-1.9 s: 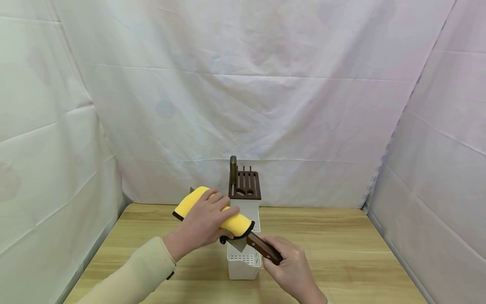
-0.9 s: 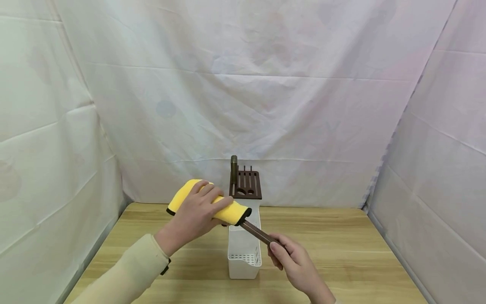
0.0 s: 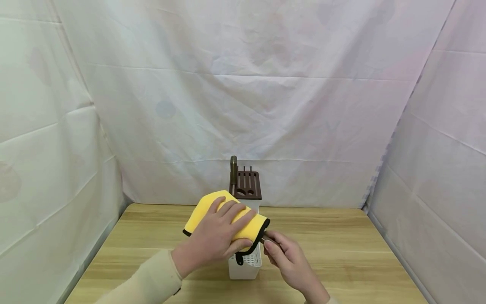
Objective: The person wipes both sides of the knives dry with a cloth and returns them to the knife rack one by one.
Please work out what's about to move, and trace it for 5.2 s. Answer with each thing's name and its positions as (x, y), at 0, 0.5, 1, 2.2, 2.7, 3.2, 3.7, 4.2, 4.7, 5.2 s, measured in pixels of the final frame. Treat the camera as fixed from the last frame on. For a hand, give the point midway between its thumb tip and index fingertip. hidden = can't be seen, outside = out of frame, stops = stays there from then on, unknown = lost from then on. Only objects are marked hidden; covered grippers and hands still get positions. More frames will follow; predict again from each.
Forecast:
yellow cloth with black trim: (226, 220) (226, 222) (224, 225) (205, 212) (203, 208) (208, 211) (210, 217) (213, 222) stops
left hand: (255, 228) (260, 230) (256, 231) (226, 223) (225, 219) (230, 224) (243, 228) (245, 229) (235, 221) (234, 216)
right hand: (262, 243) (262, 245) (261, 241) (267, 246) (261, 256) stops

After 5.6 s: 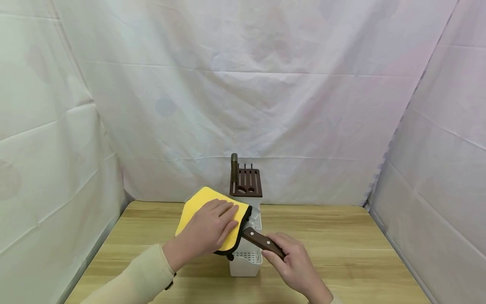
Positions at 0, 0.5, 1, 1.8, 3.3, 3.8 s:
yellow cloth with black trim: (214, 220) (223, 224) (221, 220) (227, 222) (204, 205) hidden
left hand: (238, 217) (249, 227) (243, 219) (251, 226) (219, 208) unknown
right hand: (261, 249) (261, 250) (261, 252) (261, 252) (272, 245) (274, 243)

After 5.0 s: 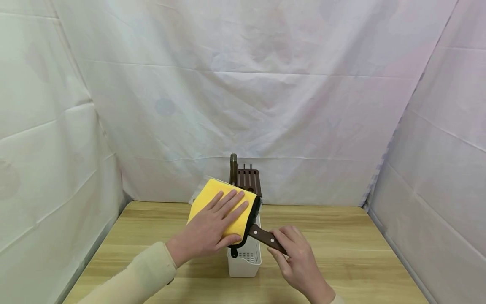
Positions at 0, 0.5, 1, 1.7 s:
yellow cloth with black trim: (223, 212) (220, 210) (208, 202) (204, 201)
left hand: (245, 221) (239, 218) (224, 205) (220, 199)

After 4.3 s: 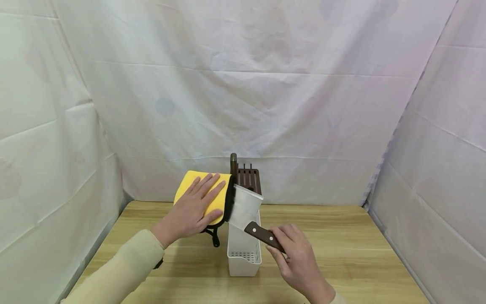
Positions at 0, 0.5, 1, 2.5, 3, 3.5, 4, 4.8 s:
yellow cloth with black trim: (204, 198) (217, 209) (227, 217) (211, 206) (222, 212) (230, 217) (226, 213) (204, 204)
left hand: (222, 197) (237, 211) (252, 223) (237, 218) (249, 224) (260, 229) (254, 225) (229, 201)

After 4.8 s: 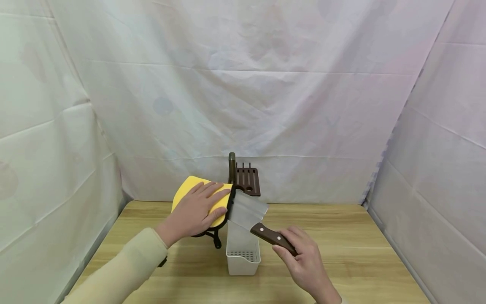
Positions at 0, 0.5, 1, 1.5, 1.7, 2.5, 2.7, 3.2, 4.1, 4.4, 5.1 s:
yellow cloth with black trim: (203, 203) (206, 204) (221, 211) (231, 215) (232, 215) (219, 193) (216, 190) (213, 178) (224, 185) (228, 191) (233, 196)
left hand: (228, 201) (233, 203) (252, 216) (266, 224) (266, 223) (247, 207) (244, 202) (240, 189) (247, 196) (252, 203) (256, 209)

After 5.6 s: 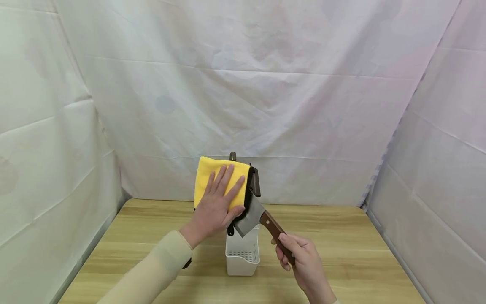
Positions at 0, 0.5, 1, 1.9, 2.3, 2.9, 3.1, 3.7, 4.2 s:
yellow cloth with black trim: (223, 187) (220, 187) (227, 194) (236, 207) (239, 210) (233, 204) (229, 202) (218, 193) (223, 196)
cleaver with wooden handle: (251, 212) (251, 210) (251, 204) (246, 204) (245, 203) (243, 206) (242, 208) (245, 213) (247, 216)
left hand: (243, 192) (238, 184) (246, 190) (257, 205) (262, 211) (256, 202) (252, 198) (239, 183) (243, 188)
right hand: (277, 242) (278, 241) (268, 240) (263, 237) (263, 237) (260, 240) (259, 240) (258, 248) (261, 249)

